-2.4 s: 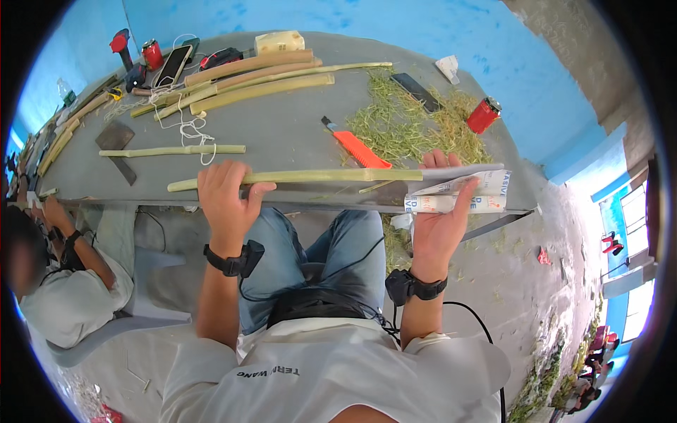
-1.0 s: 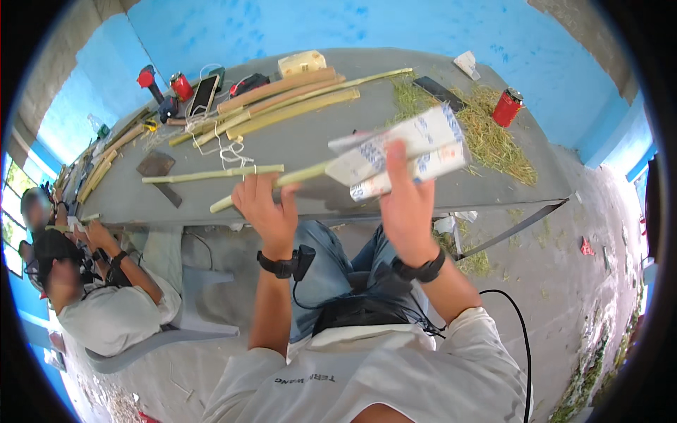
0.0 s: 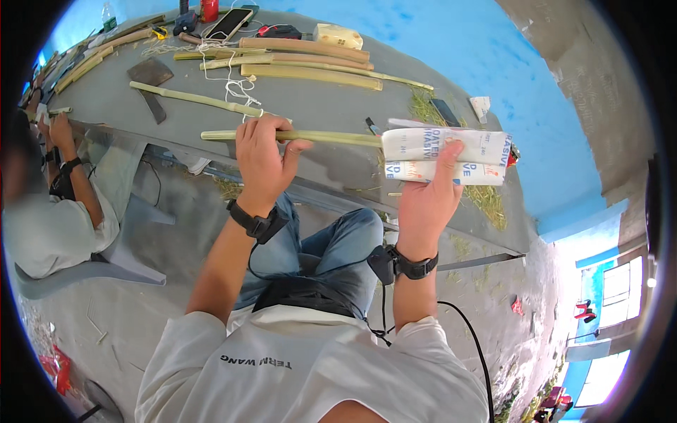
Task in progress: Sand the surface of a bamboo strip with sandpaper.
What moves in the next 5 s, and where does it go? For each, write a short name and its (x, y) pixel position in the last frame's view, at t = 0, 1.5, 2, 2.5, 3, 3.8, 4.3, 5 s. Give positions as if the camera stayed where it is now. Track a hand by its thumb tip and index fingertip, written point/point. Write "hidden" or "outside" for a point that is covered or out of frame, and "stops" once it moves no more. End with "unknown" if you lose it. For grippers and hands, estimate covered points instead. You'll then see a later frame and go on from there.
pale green bamboo strip: (354, 140) (371, 132) (367, 128) (340, 134) (367, 134) (342, 128) (382, 146) (364, 144)
folded sheet of sandpaper: (444, 154) (485, 171) (473, 159) (427, 154) (466, 147) (430, 136) (481, 171) (457, 169)
left hand: (308, 140)/(287, 129) (302, 85)/(292, 123) (276, 89)/(290, 117) (284, 92)/(296, 119) (304, 114)/(306, 131) (305, 127)/(300, 123) (302, 132)/(301, 132) (297, 129)/(295, 133)
right hand: (447, 143)/(430, 127) (508, 166)/(479, 132) (494, 159)/(478, 136) (433, 147)/(442, 131) (469, 148)/(451, 127) (444, 133)/(444, 124) (485, 166)/(466, 137) (464, 164)/(460, 150)

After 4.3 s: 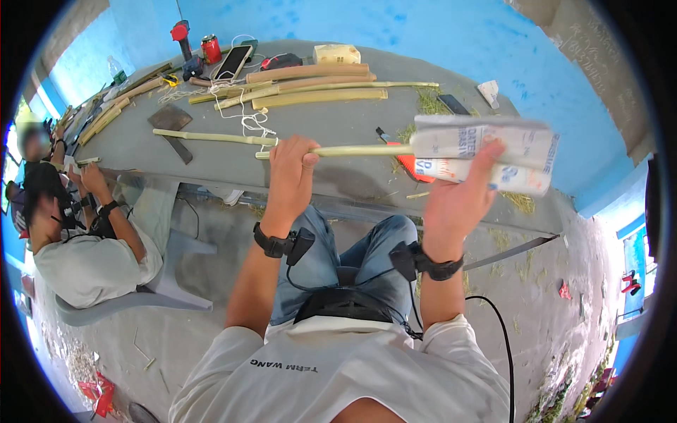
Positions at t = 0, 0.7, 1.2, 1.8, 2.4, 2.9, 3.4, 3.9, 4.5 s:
pale green bamboo strip: (389, 150) (373, 151) (389, 144) (386, 137) (384, 136) (392, 135) (392, 155) (362, 148) (344, 158)
folded sheet of sandpaper: (482, 153) (457, 157) (492, 153) (457, 136) (450, 141) (398, 142) (398, 155) (359, 159) (350, 165)
left hand: (313, 151)/(314, 151) (307, 149)/(309, 152) (305, 147)/(309, 150) (307, 144)/(309, 148) (315, 141)/(316, 141) (317, 141)/(321, 141) (341, 174)/(332, 139) (296, 156)/(290, 141) (297, 159)/(287, 152)
right hand: (483, 148)/(463, 124) (461, 150)/(459, 138) (486, 145)/(477, 132) (456, 128)/(446, 123) (427, 130)/(431, 124) (401, 135)/(405, 125) (389, 155)/(382, 149) (435, 149)/(420, 129) (450, 125)/(460, 116)

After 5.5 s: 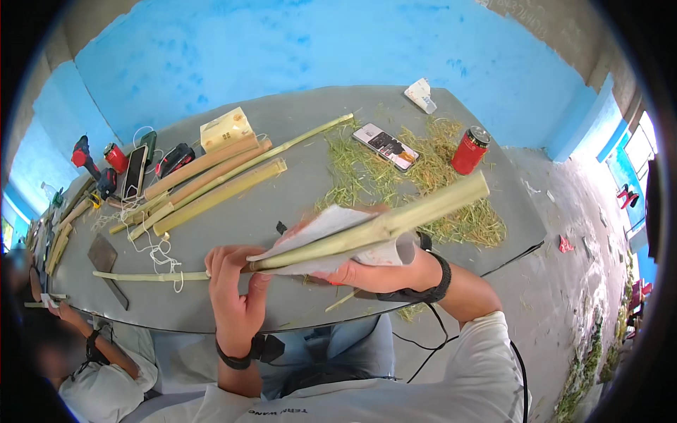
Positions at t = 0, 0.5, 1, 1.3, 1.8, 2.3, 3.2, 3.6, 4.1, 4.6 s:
pale green bamboo strip: (338, 242) (298, 240) (321, 307) (335, 295) (337, 280) (306, 285) (301, 272) (288, 266) stops
folded sheet of sandpaper: (338, 241) (361, 207) (394, 276) (412, 272) (443, 239) (378, 259) (378, 240) (385, 231) (441, 210) (397, 233)
left hand: (266, 267)/(253, 255) (214, 279)/(214, 269) (224, 307)/(219, 300) (266, 313)/(248, 309) (255, 314)/(241, 309) (251, 315)/(236, 308) (246, 306)/(233, 304) (234, 298)/(228, 287) (191, 300)/(193, 302) (171, 292)/(190, 320)
right hand: (316, 284)/(294, 240) (336, 235)/(325, 214) (392, 286)/(358, 271) (464, 243)/(430, 242) (472, 219)/(440, 216) (417, 227)/(385, 229) (416, 205)/(387, 207) (427, 198)/(401, 194) (448, 191)/(428, 187) (428, 204)/(410, 199)

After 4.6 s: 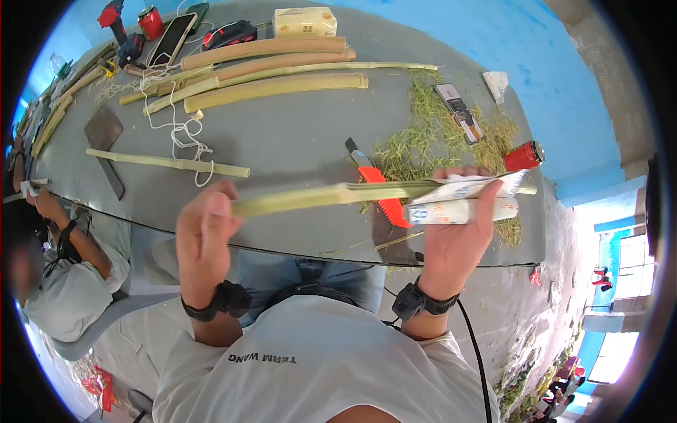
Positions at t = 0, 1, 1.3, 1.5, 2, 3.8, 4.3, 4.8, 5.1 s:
pale green bamboo strip: (379, 191) (354, 177) (353, 168) (360, 174) (354, 176) (374, 176) (367, 179) (356, 193) (373, 205)
folded sheet of sandpaper: (465, 199) (473, 195) (476, 189) (507, 200) (512, 202) (468, 198) (509, 203) (491, 208) (487, 205)
left hand: (203, 190)/(213, 229) (153, 183)/(189, 180) (150, 178)/(186, 181) (141, 173)/(174, 181) (135, 176)/(169, 199) (183, 170)/(209, 200) (173, 184)/(194, 172) (197, 184)/(198, 169) (285, 218)/(285, 205)
right hand: (506, 189)/(488, 175) (517, 198)/(503, 175) (526, 189)/(510, 166) (539, 199)/(527, 173) (542, 205)/(529, 181) (455, 201)/(497, 175) (527, 201)/(520, 177) (524, 208)/(508, 180) (517, 198)/(496, 173)

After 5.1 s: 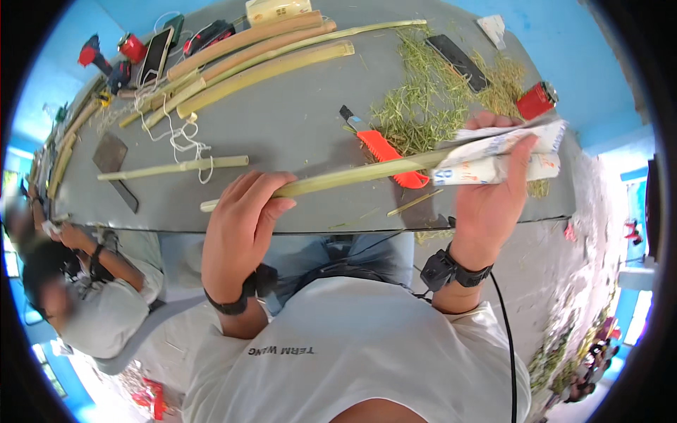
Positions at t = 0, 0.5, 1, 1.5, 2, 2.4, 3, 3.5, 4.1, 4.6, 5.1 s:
pale green bamboo strip: (376, 170) (389, 175) (390, 179) (383, 187) (383, 191) (381, 197) (371, 205) (362, 195) (359, 180) (341, 133) (338, 144)
folded sheet of sandpaper: (499, 153) (508, 166) (514, 158) (472, 173) (536, 158) (506, 178) (537, 167) (479, 166) (481, 170) (480, 190) (446, 168)
left hand: (286, 198)/(285, 185) (282, 198)/(265, 200) (303, 224)/(269, 214) (324, 226)/(293, 218) (298, 246)/(270, 226) (321, 244)/(286, 234) (300, 261)/(273, 245) (295, 259)/(270, 244) (305, 235)/(286, 223) (289, 201)/(267, 208) (280, 179)/(262, 172)
right hand: (531, 141)/(504, 116) (550, 166)/(523, 129) (550, 156)/(537, 123) (539, 158)/(492, 134) (570, 150)/(541, 127) (549, 165)/(516, 134) (564, 153)/(536, 128) (468, 169)/(494, 130) (502, 158)/(490, 125) (498, 179)/(478, 147) (476, 163)/(456, 147)

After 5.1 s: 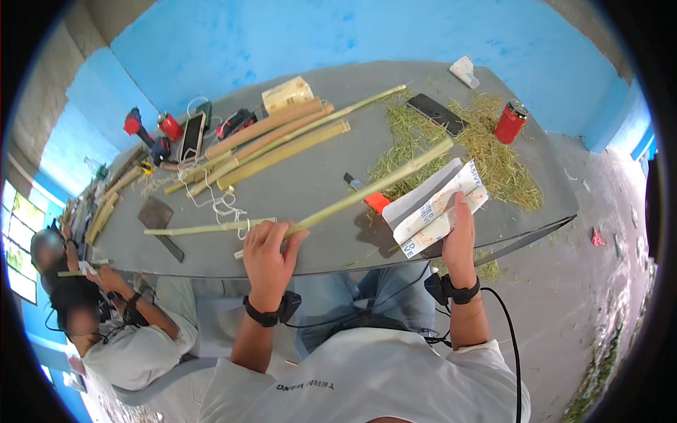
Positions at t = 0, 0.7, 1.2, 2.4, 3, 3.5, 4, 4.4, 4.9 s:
pale green bamboo strip: (344, 203) (340, 201) (349, 203) (341, 206) (350, 211) (356, 90) (293, 156) (261, 94) (367, 79)
folded sheet of sandpaper: (436, 207) (422, 199) (423, 181) (427, 181) (434, 185) outside (261, 36) (149, 114) (282, 116)
left hand: (302, 234)/(288, 229) (299, 228)/(282, 225) (307, 228)/(290, 221) (311, 228)/(296, 218) (316, 234)/(300, 220) (312, 154)/(315, 140) outside/(281, 1) (86, 95)/(99, 110) (223, 170)/(261, 146)
right hand: (459, 195)/(442, 188) (440, 185)/(423, 193) (426, 192)/(416, 198) (429, 189)/(427, 200) (434, 184)/(426, 177) outside (246, 62)/(247, 61) (305, 118)/(321, 131) (379, 32)/(414, 60)

